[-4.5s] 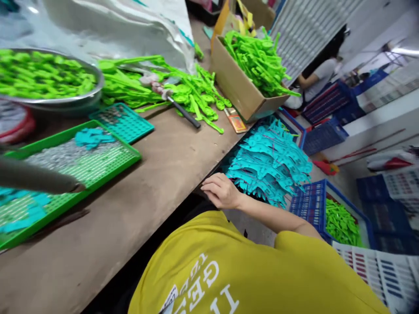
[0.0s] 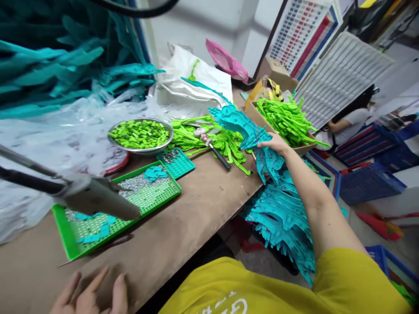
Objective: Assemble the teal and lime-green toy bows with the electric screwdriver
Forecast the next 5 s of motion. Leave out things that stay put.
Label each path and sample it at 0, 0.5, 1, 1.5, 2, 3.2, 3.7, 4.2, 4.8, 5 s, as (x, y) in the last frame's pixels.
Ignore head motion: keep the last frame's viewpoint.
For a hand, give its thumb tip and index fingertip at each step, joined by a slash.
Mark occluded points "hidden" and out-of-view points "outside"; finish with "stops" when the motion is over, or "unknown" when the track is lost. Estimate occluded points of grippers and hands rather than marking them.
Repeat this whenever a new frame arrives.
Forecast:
teal bow shell with LED wires: hidden hidden hidden (227, 164) (190, 225) (155, 233) stops
right hand: (257, 146)/(262, 139) (255, 145)/(260, 139) (263, 138)/(266, 133) (260, 162)/(261, 156) (207, 213)/(193, 203) (187, 169)/(179, 171) (175, 163)/(172, 163) (173, 164)/(171, 165) (180, 204)/(178, 208) (180, 206)/(179, 210)

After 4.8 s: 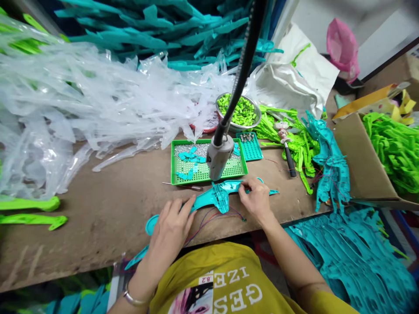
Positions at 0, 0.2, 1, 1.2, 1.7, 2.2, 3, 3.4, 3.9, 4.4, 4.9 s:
left hand: (193, 209)/(197, 195) (194, 212)/(198, 196) (194, 213)/(194, 198) (194, 214)/(194, 199) (194, 213)/(195, 198) (195, 207)/(196, 196) (184, 239)/(183, 245) (179, 241)/(180, 237) (138, 250)/(157, 229) (187, 251)/(184, 252) (209, 273)/(210, 266)
right hand: (243, 184)/(239, 185) (243, 186)/(239, 188) (255, 142)/(253, 140) (247, 170)/(243, 170) (243, 184)/(239, 185) (251, 197)/(244, 193) (251, 214)/(252, 211) (253, 212)/(254, 207) (256, 211)/(259, 205) (253, 211)/(253, 206) (219, 266)/(198, 261)

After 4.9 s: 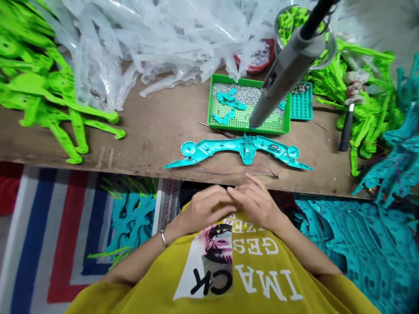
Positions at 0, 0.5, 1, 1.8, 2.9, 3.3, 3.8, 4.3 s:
teal bow shell with LED wires: (247, 147) (247, 147) (247, 147) (247, 147) (249, 150) (248, 150) (249, 162) (255, 151)
left hand: (233, 205)/(234, 200) (203, 163)/(210, 157) (191, 160)/(193, 157) (156, 165)/(156, 153) (169, 167)/(174, 166) (160, 175)/(167, 169) (174, 186)/(183, 177) (167, 184)/(173, 175)
right hand: (243, 203)/(228, 191) (373, 184)/(360, 167) (355, 160)/(343, 155) unknown

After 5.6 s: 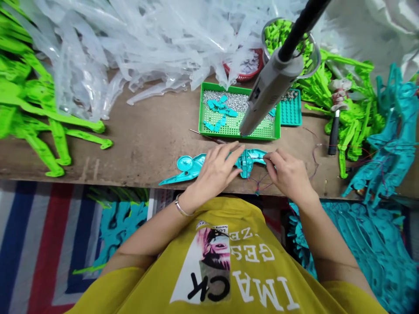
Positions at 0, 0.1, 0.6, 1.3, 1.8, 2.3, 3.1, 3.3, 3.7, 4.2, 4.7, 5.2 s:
left hand: (242, 169)/(247, 148) (236, 167)/(243, 147) (234, 164)/(239, 154) (234, 165)/(238, 158) (235, 169)/(237, 163) (239, 182)/(235, 173) (243, 164)/(244, 170) (244, 165)/(245, 169) (236, 177)/(236, 180) (234, 167)/(234, 170) (224, 169)/(225, 172) (219, 171)/(220, 174)
right hand: (266, 161)/(264, 162) (266, 160)/(265, 162) (261, 162)/(263, 165) (260, 164)/(257, 165) (253, 165)/(251, 167) (254, 164)/(254, 165) (256, 166)/(255, 167) (252, 165)/(252, 167) (248, 166)/(248, 168) (247, 166)/(246, 169) (255, 160)/(248, 167) (252, 172)/(255, 173)

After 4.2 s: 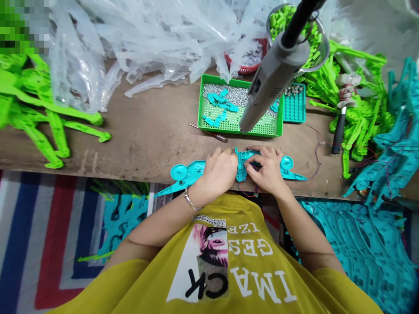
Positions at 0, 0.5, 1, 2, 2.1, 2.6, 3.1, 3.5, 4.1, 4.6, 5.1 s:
left hand: (233, 163)/(233, 167) (223, 165)/(223, 169) (217, 167)/(218, 170) (211, 169)/(216, 167) (212, 169)/(216, 168) (212, 170)/(217, 170) (211, 172)/(216, 172) (210, 170)/(214, 169) (144, 175)/(143, 168) (141, 169)/(128, 163) (147, 168)/(143, 164)
right hand: (246, 163)/(245, 166) (255, 158)/(248, 165) (251, 170)/(255, 170) (248, 166)/(246, 156) (249, 165)/(246, 155) (250, 165)/(244, 158) (249, 164)/(247, 151) (248, 160)/(247, 150) (253, 193)/(257, 195) (260, 153)/(260, 157) (225, 186)/(220, 178)

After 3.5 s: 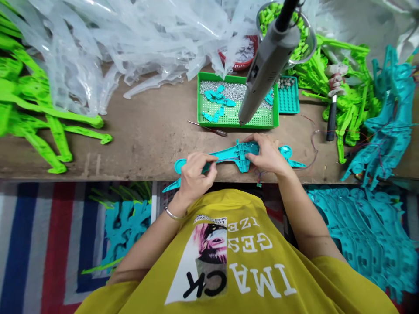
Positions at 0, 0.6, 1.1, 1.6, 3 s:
left hand: (213, 163)/(217, 162) (150, 170)/(149, 164) (147, 166)/(133, 161) (153, 163)/(149, 160) outside
right hand: (249, 152)/(246, 143) (256, 183)/(260, 185) (259, 145)/(259, 149) (230, 174)/(225, 167) (221, 150)/(221, 150)

